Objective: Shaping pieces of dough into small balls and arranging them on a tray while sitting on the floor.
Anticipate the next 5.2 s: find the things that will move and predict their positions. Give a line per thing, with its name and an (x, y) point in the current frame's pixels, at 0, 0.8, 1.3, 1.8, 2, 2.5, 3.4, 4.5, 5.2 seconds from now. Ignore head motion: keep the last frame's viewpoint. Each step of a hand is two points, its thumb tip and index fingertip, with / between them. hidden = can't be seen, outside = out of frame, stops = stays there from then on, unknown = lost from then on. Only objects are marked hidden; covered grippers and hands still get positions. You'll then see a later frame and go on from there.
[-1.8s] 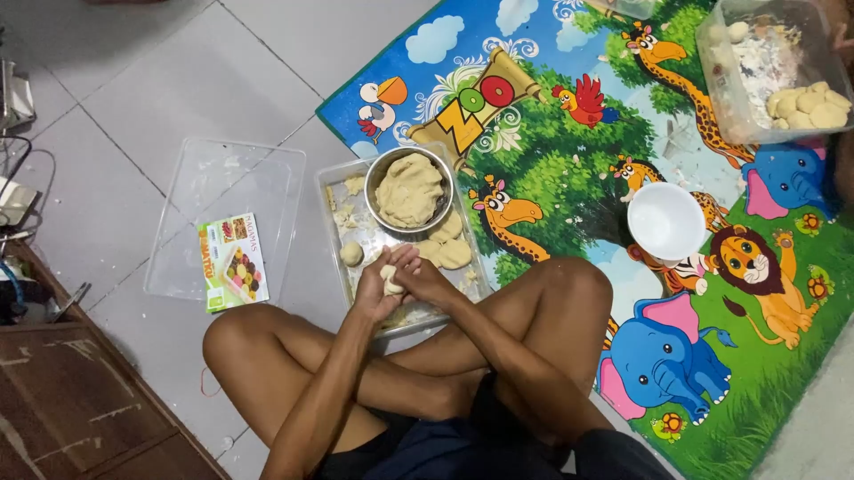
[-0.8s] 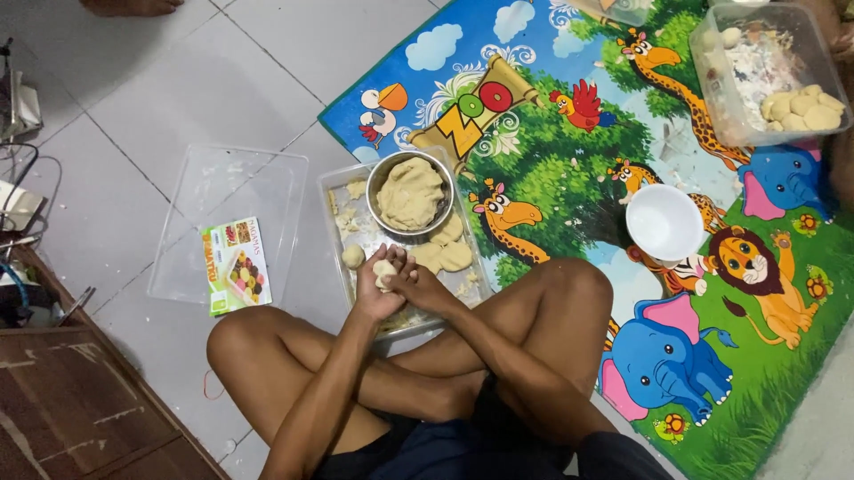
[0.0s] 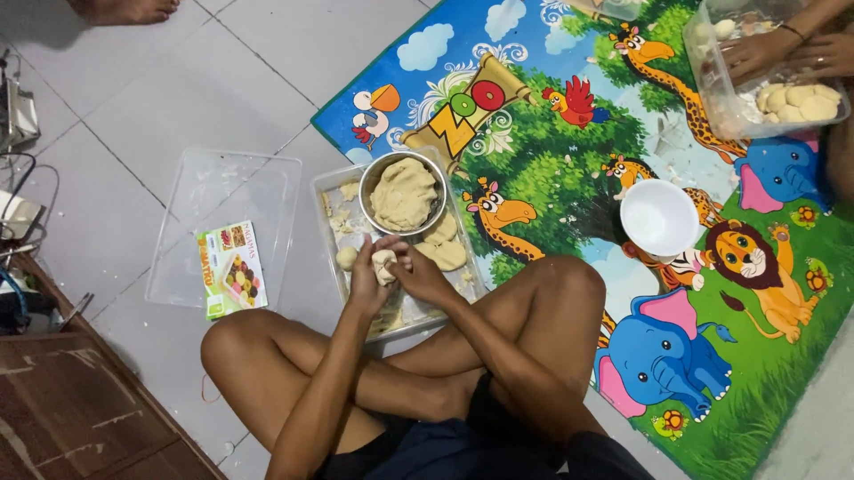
small piece of pale dough: (383, 265) (383, 265) (392, 267) (417, 302) (426, 298) (453, 282) (422, 278) (419, 283) (438, 275)
left hand: (365, 236)/(394, 236) (376, 236)/(380, 247) (356, 236)/(354, 234) (354, 246)/(378, 238) (424, 261)/(432, 255) (455, 293)/(448, 281) (411, 267)/(421, 291) (414, 266)/(415, 283) (425, 274)/(422, 300)
right hand: (391, 270)/(391, 258) (405, 240)/(403, 222) (397, 253)/(386, 232) (452, 277)/(391, 279) (458, 270)/(404, 270) (489, 249)/(435, 266) (405, 280)/(399, 274) (435, 280)/(415, 284) (418, 270)/(424, 280)

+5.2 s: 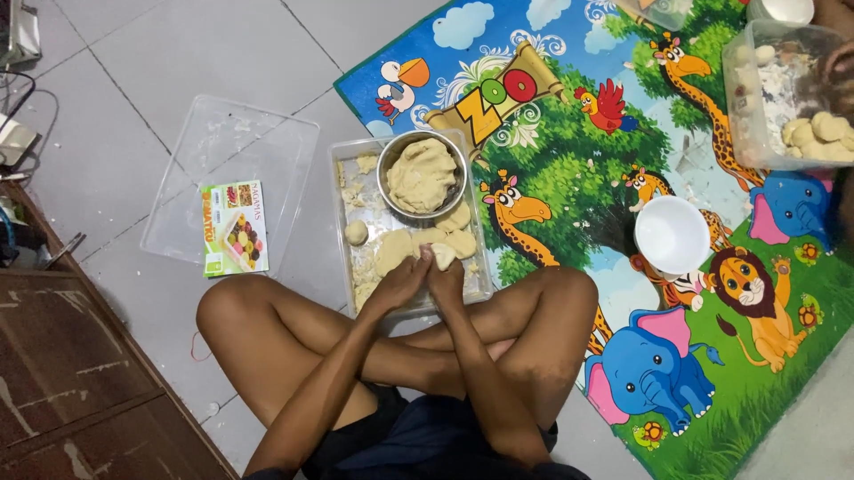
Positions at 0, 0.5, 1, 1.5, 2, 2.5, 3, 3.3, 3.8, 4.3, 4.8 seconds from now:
small piece of pale dough: (442, 256) (413, 256) (424, 274) (427, 274) (429, 263) (428, 259) (418, 269) (418, 278) (419, 267) stops
left hand: (430, 253)/(422, 279) (431, 243)/(430, 267) (428, 249)/(432, 269) (428, 258)/(429, 280) (418, 233)/(430, 264) (423, 252)/(422, 280) (421, 256)/(416, 277) (417, 265)/(410, 285) (431, 274)/(403, 271) (423, 258)/(410, 273) (418, 254)/(402, 278)
right hand: (423, 248)/(427, 259) (414, 262)/(419, 269) (399, 283)/(404, 267) (401, 285)/(407, 258) (409, 266)/(411, 263) (416, 256)/(416, 245) (400, 282)/(407, 247) (399, 288)/(408, 272) (411, 281)/(416, 267) (411, 278)/(418, 265) (404, 280)/(414, 261)

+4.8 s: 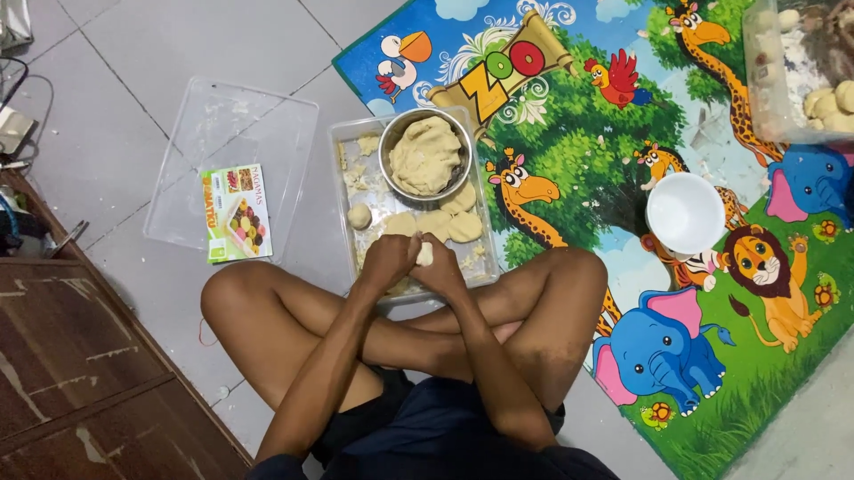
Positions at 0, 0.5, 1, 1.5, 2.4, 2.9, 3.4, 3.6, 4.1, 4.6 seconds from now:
small piece of pale dough: (424, 253) (425, 247) (425, 249) (427, 257) (421, 246) (424, 249) (426, 242) (440, 245) (437, 247) (445, 249)
left hand: (420, 237)/(404, 262) (414, 244)/(408, 238) (414, 256)/(411, 251) (424, 257)/(425, 259) (427, 246)/(419, 249) (422, 248)/(418, 258) (408, 227)/(421, 257) (408, 222)/(423, 261) (414, 236)/(409, 248) (411, 232)/(421, 252)
right hand: (406, 263)/(416, 244) (412, 257)/(421, 239) (420, 260)/(420, 243) (421, 259)/(421, 260) (412, 252)/(416, 239) (418, 251)/(408, 230) (415, 252)/(410, 227) (426, 228)/(421, 242) (423, 237)/(413, 239) (441, 224)/(432, 255)

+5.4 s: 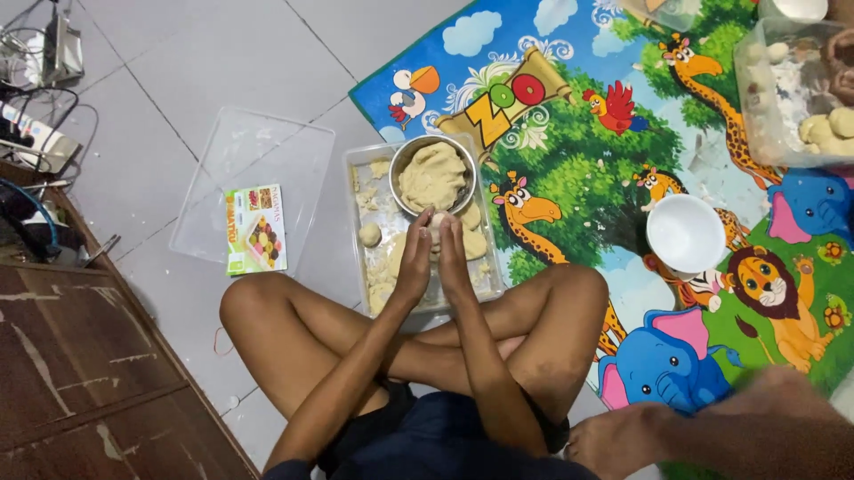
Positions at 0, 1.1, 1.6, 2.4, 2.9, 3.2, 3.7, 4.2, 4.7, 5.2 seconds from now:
small piece of pale dough: (436, 228) (423, 255) (430, 256) (415, 265) (417, 251) (405, 258) (417, 257) (410, 260) (449, 263) (457, 256)
left hand: (417, 231)/(422, 218) (419, 241)/(417, 241) (428, 265)/(429, 247) (412, 247)/(415, 270) (434, 251)/(423, 236) (425, 254)/(412, 254) (437, 246)/(430, 255) (386, 231)/(393, 228) (447, 265)/(457, 289) (441, 251)/(446, 259)
right hand: (446, 222)/(443, 211) (412, 274)/(427, 230) (426, 250)/(434, 267) (428, 242)/(440, 273) (454, 239)/(431, 270) (440, 244)/(424, 249) (437, 242)/(424, 238) (397, 270)/(408, 233) (464, 238)/(451, 256) (461, 234)/(470, 247)

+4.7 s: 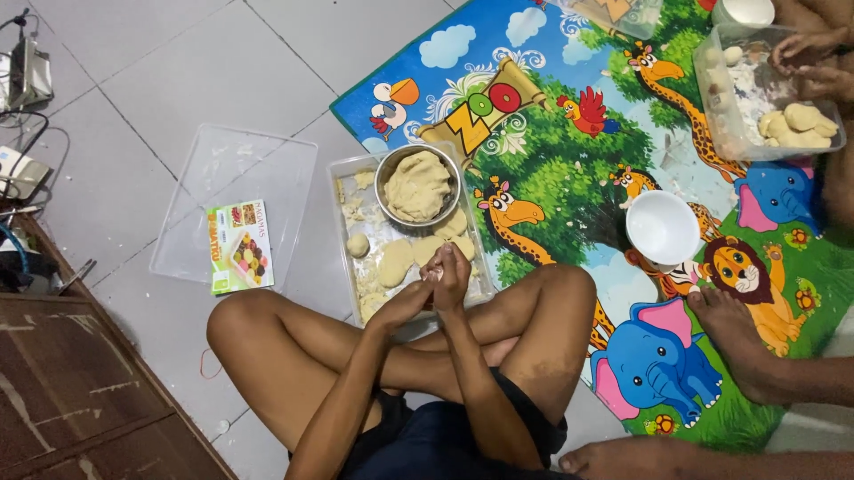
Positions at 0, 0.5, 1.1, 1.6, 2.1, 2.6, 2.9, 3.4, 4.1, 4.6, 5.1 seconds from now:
small piece of pale dough: (436, 271) (444, 264) (400, 273) (412, 274) (395, 263) (400, 271) (427, 270) (431, 266) (418, 260) stops
left hand: (434, 274)/(446, 297) (427, 259)/(433, 267) (409, 265)/(416, 284) (413, 249)/(413, 264) (367, 244)/(383, 240) (379, 245)/(388, 244) (408, 254)/(405, 262) (417, 263)/(416, 268) (422, 272)/(408, 256) (425, 272)/(413, 257) (429, 271)/(409, 259)
right hand: (450, 246)/(438, 263) (447, 242)/(456, 254) (419, 246)/(391, 233) (423, 246)/(396, 236) (388, 260)/(384, 241) (384, 273)/(396, 264) (418, 256)/(418, 278) (430, 252)/(424, 261) (436, 254)/(416, 278) stops

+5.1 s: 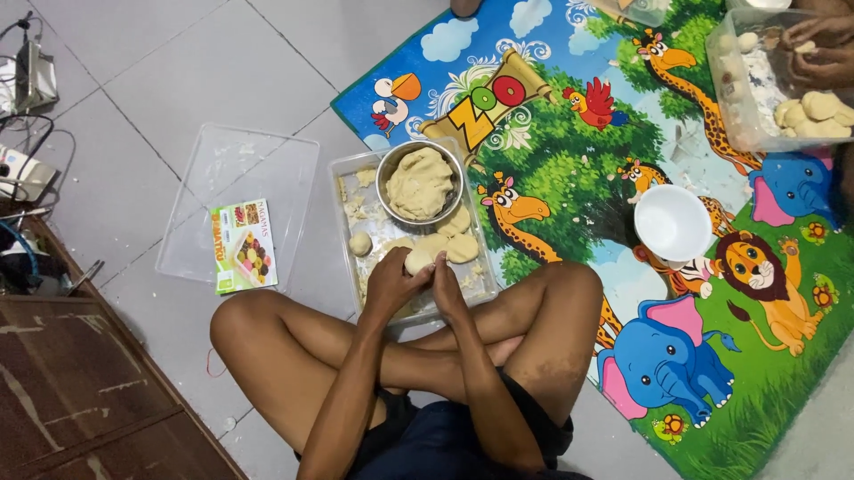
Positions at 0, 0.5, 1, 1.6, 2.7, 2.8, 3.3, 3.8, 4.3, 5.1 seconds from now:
small piece of pale dough: (419, 261) (405, 276) (424, 259) (416, 273) (411, 268) (405, 265) (397, 275) (407, 277) (408, 265) (389, 280)
left hand: (433, 269)/(414, 257) (405, 267)/(407, 282) (435, 269)/(425, 259) (419, 268)/(422, 269) (423, 256)/(419, 263) (419, 255)/(415, 255) (399, 260)/(395, 233) (404, 259)/(405, 234) (391, 237)/(400, 226) (360, 241)/(379, 233)
right hand: (442, 251)/(420, 273) (417, 262)/(410, 288) (441, 253)/(435, 279) (405, 283)/(412, 243) (403, 268)/(407, 247) (407, 269)/(408, 238) (397, 274)/(402, 246) (398, 278)/(400, 269) (413, 258)/(408, 256) (409, 267)/(392, 261)

